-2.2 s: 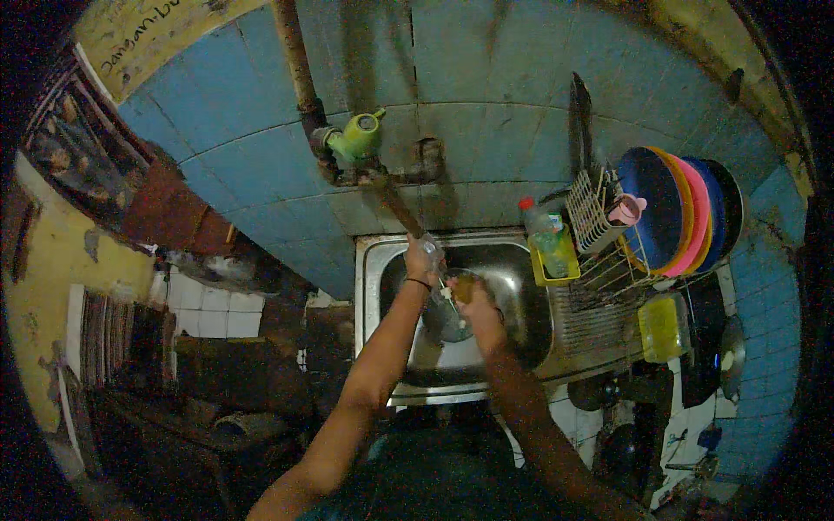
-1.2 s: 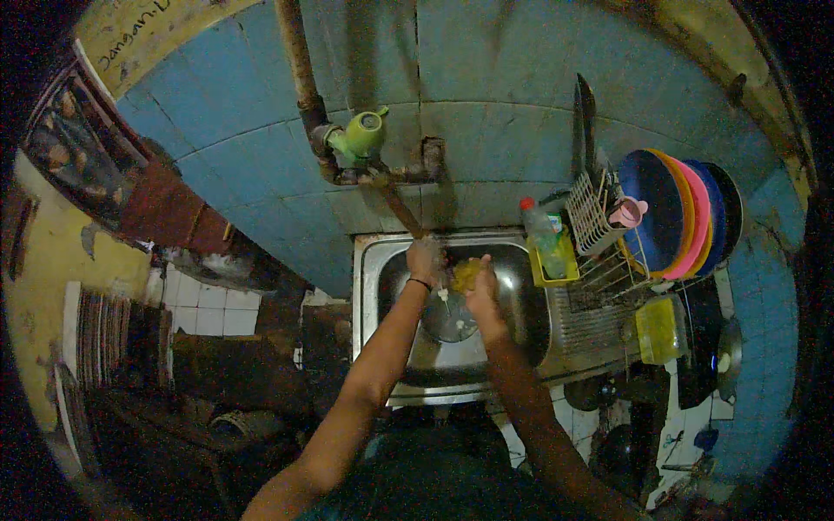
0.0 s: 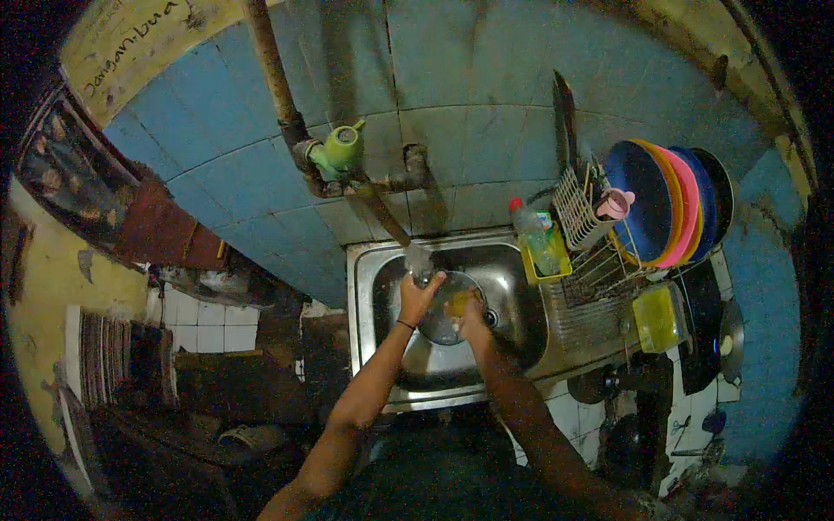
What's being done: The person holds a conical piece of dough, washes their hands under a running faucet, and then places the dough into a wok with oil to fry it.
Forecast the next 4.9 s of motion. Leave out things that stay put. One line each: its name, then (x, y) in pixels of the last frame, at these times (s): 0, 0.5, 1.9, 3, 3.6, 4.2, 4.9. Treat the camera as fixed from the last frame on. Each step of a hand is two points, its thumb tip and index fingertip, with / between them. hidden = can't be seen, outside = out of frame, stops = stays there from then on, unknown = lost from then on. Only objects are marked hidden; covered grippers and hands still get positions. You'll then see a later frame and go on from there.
yellow sponge: (457, 305) (485, 318) (503, 323) (465, 318) (476, 303) (452, 278) (467, 284)
bunch of metal cutlery: (422, 275) (462, 259) hidden hidden hidden hidden hidden
bunch of metal cutlery: hidden hidden (497, 341) (448, 324) (440, 297) (437, 301) (435, 293)
left hand: (441, 274)/(429, 269) (486, 267)/(472, 256) (487, 267)/(479, 258) (446, 318)/(454, 322) (432, 308)/(438, 316) (432, 303)/(435, 318) (435, 295)/(436, 302)
right hand: (469, 286)/(458, 289) (494, 304)/(489, 308) (501, 305)/(495, 311) (456, 320)/(453, 326) (469, 303)/(470, 298) (450, 271)/(450, 272) (466, 271)/(468, 277)

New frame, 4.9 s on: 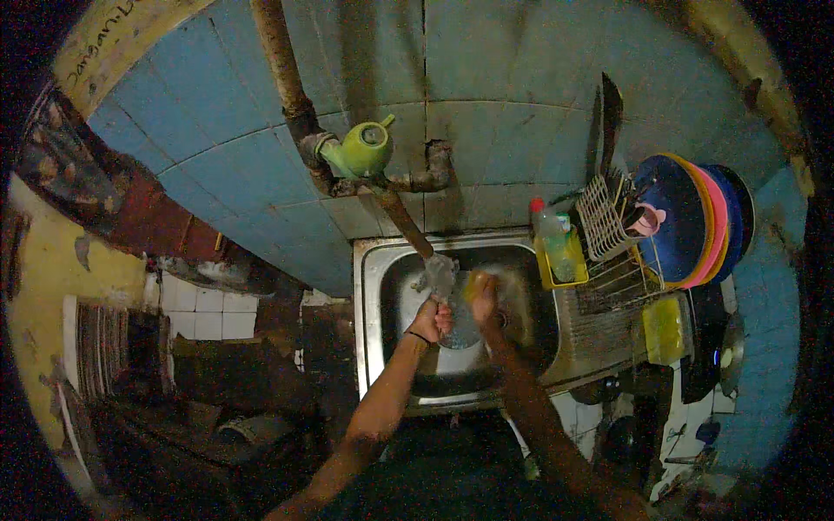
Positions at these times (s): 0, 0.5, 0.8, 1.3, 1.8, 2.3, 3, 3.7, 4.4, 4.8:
yellow sponge: (474, 285) (471, 267) (457, 269) (468, 272) (457, 285) (457, 294) (455, 289) (452, 295) (458, 280) (458, 284)
left hand: (441, 296)/(442, 304) (436, 310)/(434, 320) (431, 310)/(427, 315) (443, 312)/(435, 322) (435, 307)/(429, 319) (434, 303)/(429, 306) (434, 299)/(431, 305) (435, 298)/(434, 301) (447, 307)/(442, 310) (438, 286)/(442, 305)
right hand: (473, 272)/(475, 278) (468, 255)/(468, 265) (461, 250)/(456, 265) (466, 254)/(466, 263) (455, 281)/(453, 279) (448, 299)/(449, 293) (448, 296)/(452, 284) (455, 289)/(457, 283) (469, 281)/(472, 279) (457, 285)/(458, 276)

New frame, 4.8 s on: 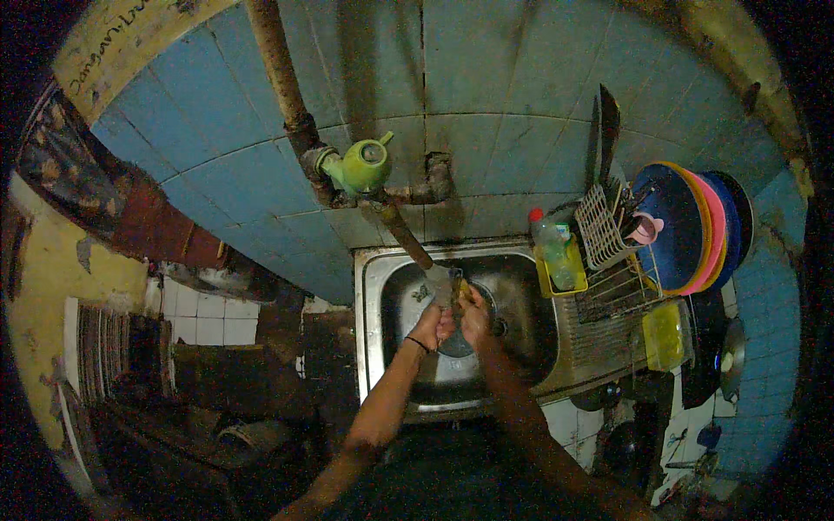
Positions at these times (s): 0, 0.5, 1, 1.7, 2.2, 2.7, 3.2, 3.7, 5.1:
yellow sponge: (464, 292) (485, 263) (478, 285) (458, 301) (453, 291) (452, 286) (472, 289) stops
bunch of metal cutlery: (451, 292) (442, 302) (455, 299) (434, 323) (439, 301) (438, 298) (436, 292) (445, 295) (450, 308)
left hand: (443, 294)/(447, 313) (441, 308)/(443, 322) (448, 307)/(451, 318) (433, 325)/(439, 334) (451, 311)/(441, 305) (450, 311)/(443, 308) (446, 301)/(437, 293) (454, 308)/(452, 288) (443, 277)/(448, 277)
right hand: (462, 293)/(464, 284) (486, 268)/(487, 264) (465, 284)/(469, 279) (452, 302)/(454, 293) (458, 289)/(465, 278) (447, 282)/(452, 285) (480, 285)/(479, 280) (465, 290)/(468, 279) (476, 286)/(475, 278)

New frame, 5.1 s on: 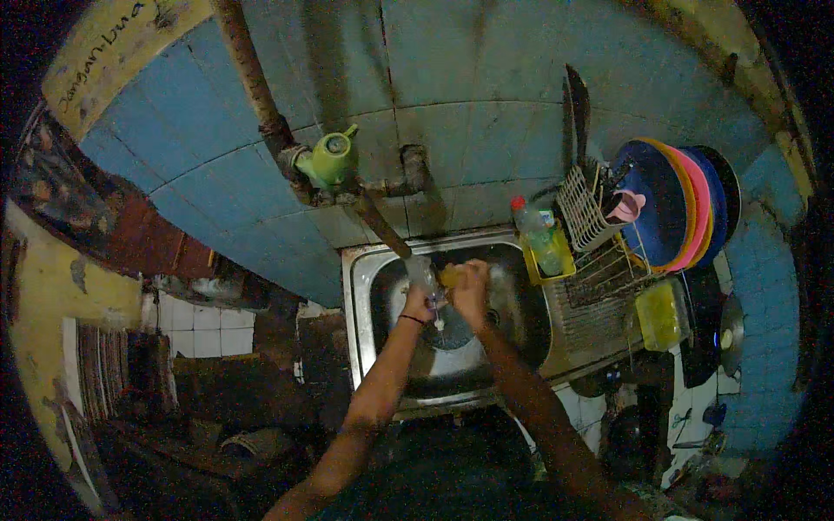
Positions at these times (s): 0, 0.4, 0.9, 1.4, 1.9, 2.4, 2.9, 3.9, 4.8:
yellow sponge: (452, 276) (449, 291) (451, 292) (443, 297) (438, 269) (434, 285) (430, 301) (454, 288) (548, 246)
bunch of metal cutlery: (435, 302) (435, 306) (433, 295) (428, 292) (427, 288) (432, 280) (418, 293) (396, 257) (436, 285)
left hand: (425, 272)/(430, 272) (426, 271)/(430, 271) (434, 277)/(441, 272) (435, 282)/(433, 273) (435, 284)/(435, 276) (412, 259)/(422, 258) (402, 252)/(414, 254) (376, 246)/(394, 245) (434, 290)/(437, 291)
right hand: (458, 278)/(456, 270) (442, 301)/(440, 295) (446, 284)/(442, 288) (444, 271)/(434, 277) (435, 267)/(439, 262) (441, 274)/(438, 279) (433, 291)/(431, 286) (456, 279)/(458, 293) (559, 240)/(549, 236)

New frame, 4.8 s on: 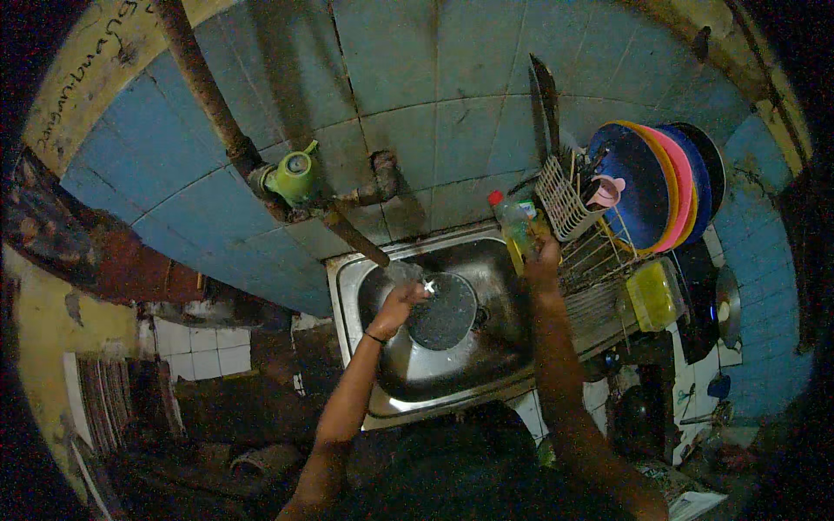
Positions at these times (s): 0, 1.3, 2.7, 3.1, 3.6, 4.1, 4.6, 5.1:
left hand: (423, 292)/(426, 293) (466, 275)/(458, 277) (676, 366)/(678, 355) (687, 352)/(688, 346) (691, 344)/(692, 337) (698, 342)/(697, 335) (713, 334)/(714, 326) (722, 312)/(722, 305)
right hand: (544, 232)/(535, 229) (506, 235)/(500, 231) (655, 447)/(658, 449) (681, 444)/(680, 440) (723, 398)/(722, 394) (724, 317)/(723, 304) (712, 320)/(711, 303) (712, 316)/(715, 306)

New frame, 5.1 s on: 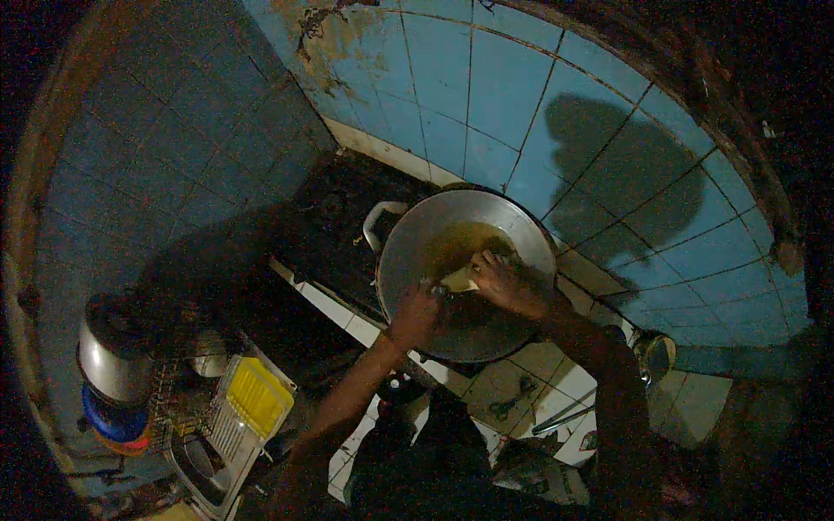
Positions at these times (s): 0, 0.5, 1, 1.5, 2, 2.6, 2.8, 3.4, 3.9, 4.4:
pale conical piece of dough: (460, 279) (468, 282) (462, 285) (459, 280) (469, 264) (485, 259) (480, 250) (456, 279) (466, 274) (458, 268)
left hand: (442, 311)/(438, 297) (452, 285)/(453, 269) (449, 292)/(452, 269) (448, 282)/(450, 277) (461, 271)/(457, 266) (493, 261)/(487, 252) (491, 248)/(483, 246) (464, 247)/(469, 249) (472, 248)/(476, 248) (467, 266)/(459, 267)
right hand: (478, 284)/(471, 266) (479, 275)/(475, 262) (472, 288)/(468, 265) (457, 295)/(461, 264) (468, 268)/(468, 252) (509, 218)/(498, 237) (516, 229)/(502, 228) (458, 273)/(464, 251) (462, 270)/(467, 259) (463, 267)/(466, 256)

